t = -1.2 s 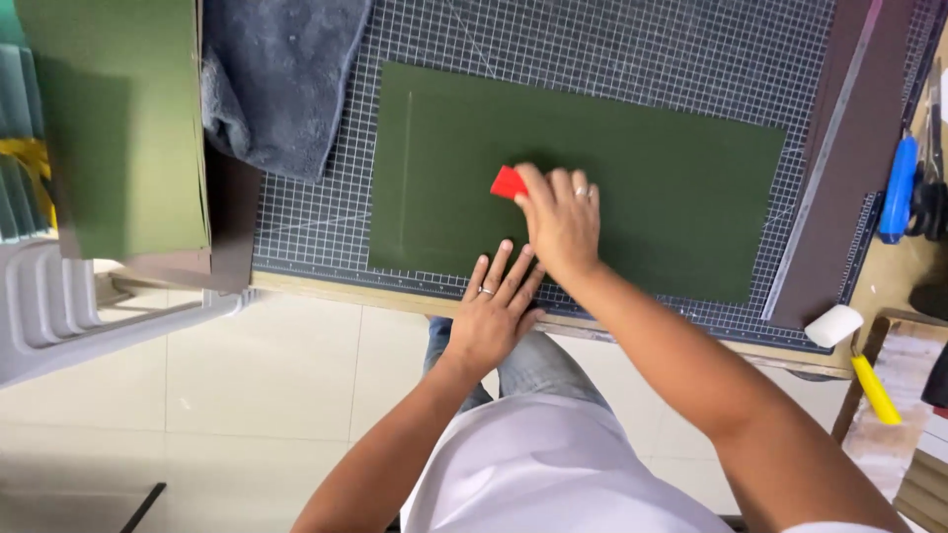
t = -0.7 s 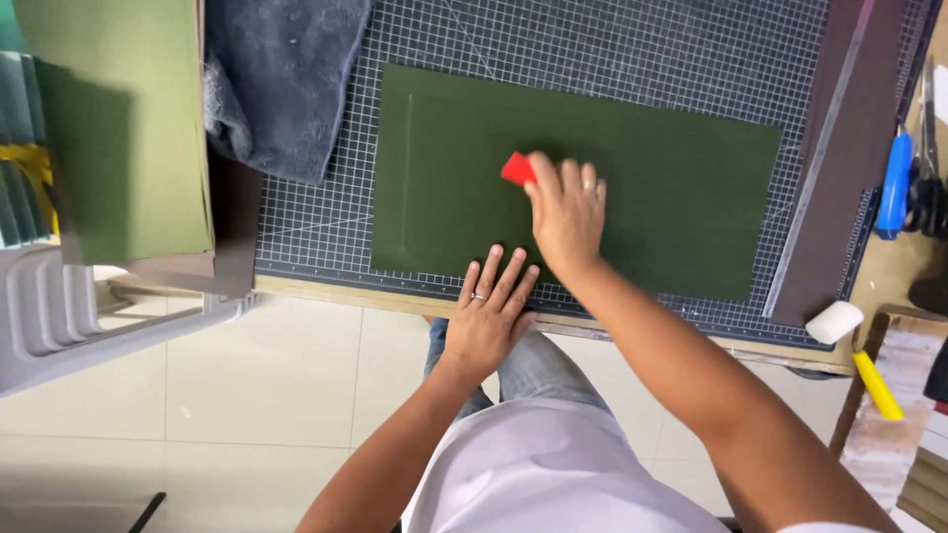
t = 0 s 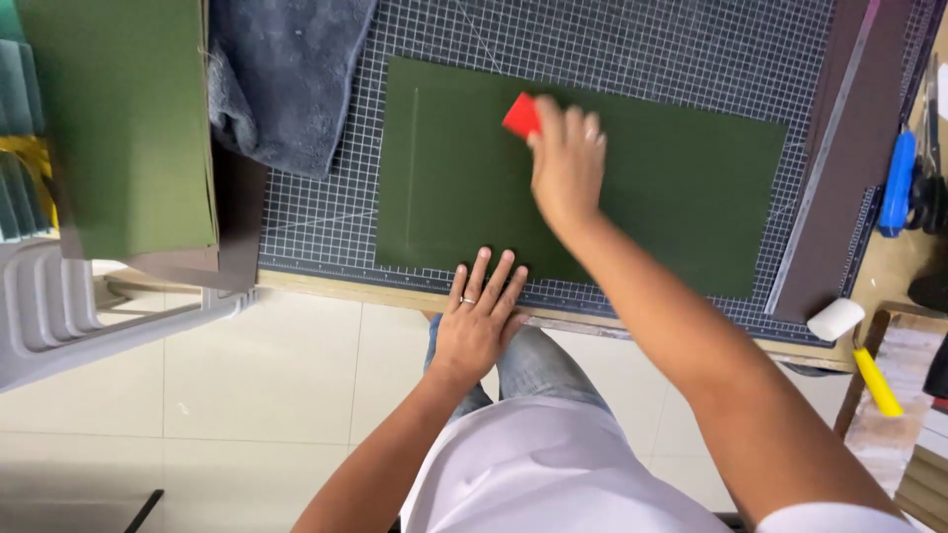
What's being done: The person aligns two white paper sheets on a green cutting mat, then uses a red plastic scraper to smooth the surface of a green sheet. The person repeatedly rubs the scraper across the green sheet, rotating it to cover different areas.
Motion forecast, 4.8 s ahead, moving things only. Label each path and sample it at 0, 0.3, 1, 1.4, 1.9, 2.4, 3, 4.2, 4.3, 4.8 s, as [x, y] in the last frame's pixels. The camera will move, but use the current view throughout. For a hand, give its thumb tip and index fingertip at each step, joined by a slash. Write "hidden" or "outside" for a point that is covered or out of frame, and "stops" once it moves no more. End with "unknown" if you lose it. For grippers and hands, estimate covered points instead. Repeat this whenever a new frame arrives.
red plastic scraper: [524, 117] [491, 130] [470, 152] [463, 83] [430, 100] [446, 127] [468, 229] [559, 232] [576, 163] [616, 193]
left hand: [530, 317]/[528, 268] [525, 318]/[523, 271] [512, 318]/[504, 273] [496, 313]/[484, 269] [480, 318]/[471, 270] [486, 317]/[472, 270] [491, 315]/[484, 275] [562, 341]/[567, 294] [560, 342]/[568, 296] [604, 347]/[615, 303]
right hand: [530, 137]/[541, 100] [499, 148]/[503, 112] [488, 163]/[482, 132] [476, 98]/[473, 63] [442, 119]/[442, 80] [457, 146]/[458, 107] [483, 236]/[476, 217] [566, 243]/[569, 221] [582, 177]/[590, 150] [623, 204]/[629, 182]

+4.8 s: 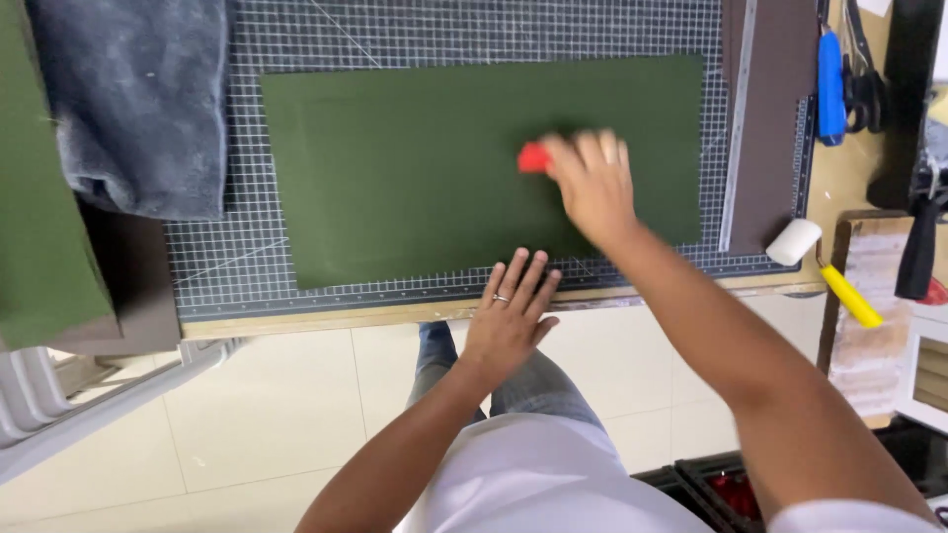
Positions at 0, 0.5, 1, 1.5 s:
red plastic scraper: [536, 158] [532, 168] [542, 120] [576, 127]
right hand: [546, 168]/[547, 143] [539, 169]/[537, 155] [556, 128]/[555, 103] [586, 140]/[585, 111]

